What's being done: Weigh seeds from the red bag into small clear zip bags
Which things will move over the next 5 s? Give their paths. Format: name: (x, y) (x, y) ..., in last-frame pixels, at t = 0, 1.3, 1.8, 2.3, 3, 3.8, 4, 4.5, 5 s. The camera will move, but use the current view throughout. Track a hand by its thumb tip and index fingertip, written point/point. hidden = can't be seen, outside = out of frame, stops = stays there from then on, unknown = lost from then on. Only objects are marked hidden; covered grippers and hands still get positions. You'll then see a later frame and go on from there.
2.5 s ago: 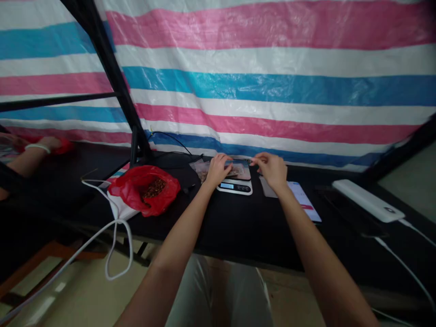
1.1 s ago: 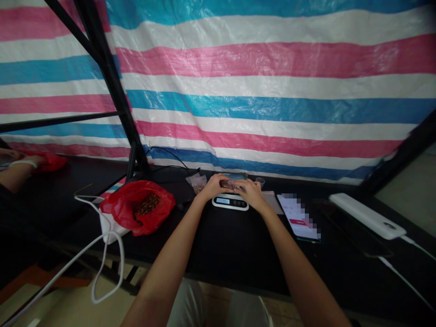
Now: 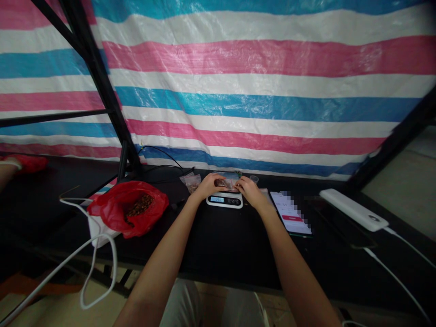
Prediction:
left hand: (228, 190)/(226, 179) (212, 168)/(215, 172) (215, 170)/(217, 174) (215, 170)/(217, 175) (217, 172)/(218, 175) (225, 173)/(225, 173) (223, 172)/(223, 173) (226, 175)/(225, 174) (230, 174)/(229, 174)
right hand: (237, 185)/(234, 188) (252, 179)/(249, 180) (240, 181)/(237, 182) (247, 189)/(245, 187) (236, 182)/(235, 182) (238, 176)/(237, 173) (236, 179)/(235, 178) (237, 176)/(235, 177) (240, 173)/(238, 173)

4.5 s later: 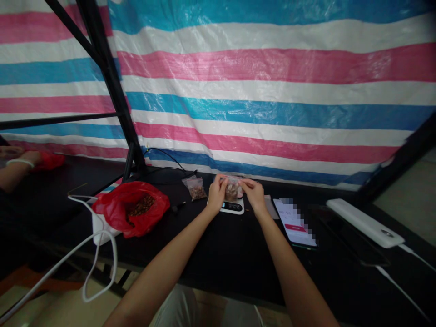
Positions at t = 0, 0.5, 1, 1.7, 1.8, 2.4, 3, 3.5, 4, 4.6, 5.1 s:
clear zip bag filled with seeds: (232, 189) (234, 187) (230, 188) (232, 193) (232, 193) (234, 193) (233, 195) (234, 197) (233, 197) (231, 192) (195, 177)
left hand: (227, 179)/(227, 178) (232, 178)/(230, 178) (225, 174)/(224, 176) (227, 178)/(228, 180) (227, 178)/(228, 181) (231, 179)/(230, 180) (231, 180)/(230, 182) (234, 182)/(233, 184) (233, 182)/(232, 182) (230, 177)/(230, 182) (189, 163)/(192, 168)
right hand: (238, 181)/(237, 181) (242, 177)/(240, 178) (240, 179)/(238, 180) (239, 180)/(238, 181) (239, 180)/(238, 181) (240, 180)/(240, 183) (238, 182)/(237, 184) (237, 183)/(236, 184) (236, 183)/(235, 183) (239, 180)/(239, 182) (257, 182)/(257, 181)

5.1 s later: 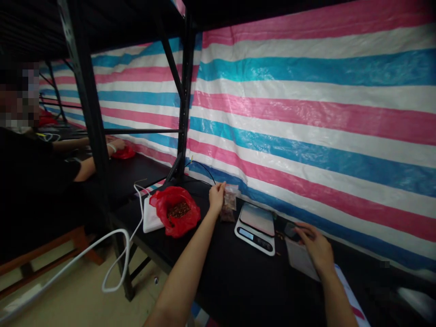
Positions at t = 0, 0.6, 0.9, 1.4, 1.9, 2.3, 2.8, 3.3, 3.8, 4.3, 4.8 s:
clear zip bag filled with seeds: (230, 199) (230, 210) stops
small clear zip bag: (300, 254) (293, 246) (282, 211) (256, 209) (258, 213) (262, 214) (266, 212) (258, 215) (265, 222) stops
left hand: (226, 185)/(228, 189) (234, 191)/(234, 194) (249, 203)/(254, 201) (262, 217)/(262, 216) (265, 221)/(263, 223) (265, 222)/(264, 225) (263, 222)/(260, 220) (267, 233)/(280, 223) (275, 236)/(275, 214) (268, 225)/(265, 208) (267, 226)/(266, 211)
right hand: (294, 226)/(294, 224) (298, 236)/(296, 227) (294, 214)/(295, 220) (265, 216)/(261, 212) (265, 219)/(263, 218) (267, 220)/(265, 219) (266, 220)/(266, 220) (270, 223)/(270, 222) (274, 220)/(271, 218) (278, 236)/(277, 228) (278, 234)/(273, 234)

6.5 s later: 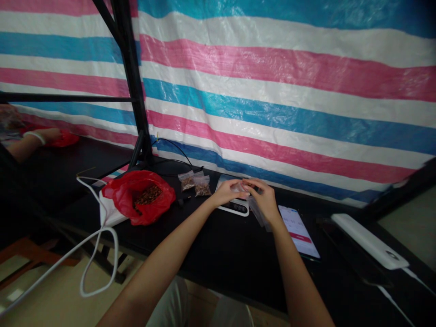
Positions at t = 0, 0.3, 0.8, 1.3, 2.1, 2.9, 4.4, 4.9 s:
empty clear zip bag: (258, 212) (261, 214) (269, 223) (274, 226) (274, 226) (266, 234) hidden hidden
left hand: (249, 195)/(248, 186) (247, 193)/(247, 183) (237, 179)/(236, 171) (238, 180)/(237, 173) (248, 197)/(246, 184) (242, 186)/(241, 177) (239, 189)/(237, 172) (226, 171)/(221, 160)
right hand: (246, 186)/(243, 181) (251, 182)/(247, 179) (256, 208)/(257, 197) (254, 206)/(251, 201) (266, 180)/(266, 179) (264, 250)/(255, 240) (233, 183)/(234, 183) (259, 186)/(265, 180)

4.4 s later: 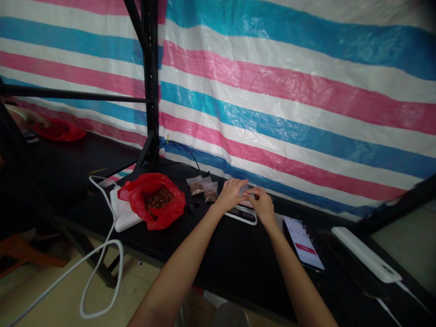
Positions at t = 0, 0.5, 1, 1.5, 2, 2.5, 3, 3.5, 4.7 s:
small clear plastic cup: hidden (267, 199) (266, 200) (187, 185) (168, 203) (169, 200) (166, 202) (164, 198) (267, 187)
red plastic bag of seeds: (154, 201) (154, 201) (154, 201) (154, 201) (160, 211) (164, 208) (164, 206) (160, 205) (157, 202)
left hand: (249, 198)/(249, 180) (238, 179)/(233, 168) (232, 187)/(235, 181) (160, 190)/(161, 172) (160, 194)/(156, 195) (164, 183)/(163, 188) (166, 178)/(169, 180) (159, 179)/(156, 179) (253, 195)/(249, 179)
right hand: (245, 191)/(244, 192) (267, 195)/(271, 190) (264, 199)/(267, 197) (187, 189)/(185, 177) (172, 209)/(166, 203) (175, 199)/(171, 198) (169, 205)/(162, 199) (167, 203)/(166, 192) (266, 190)/(269, 184)

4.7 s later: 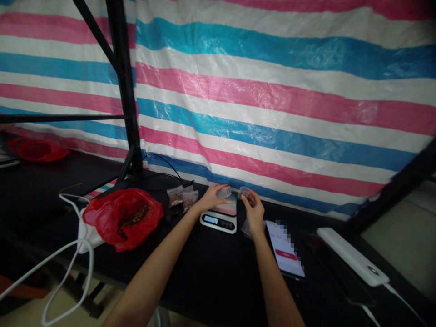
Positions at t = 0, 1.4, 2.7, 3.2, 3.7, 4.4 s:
small clear zip bag: (225, 195) (227, 202) (218, 206) stops
small clear plastic cup: (244, 193) (231, 198) (170, 202) (140, 203) (150, 213) (144, 215)
red plastic bag of seeds: (125, 218) (125, 218) (125, 218) (126, 219) (131, 224) hidden
left hand: (230, 202)/(228, 186) (234, 208)/(232, 195) (156, 242)/(160, 216) (115, 254)/(125, 236) (141, 269)/(160, 240) unknown
right hand: (243, 196)/(247, 189) (237, 200)/(231, 192) (169, 209)/(169, 195) (140, 208)/(139, 196) (152, 218)/(148, 208) (150, 212)/(143, 212)

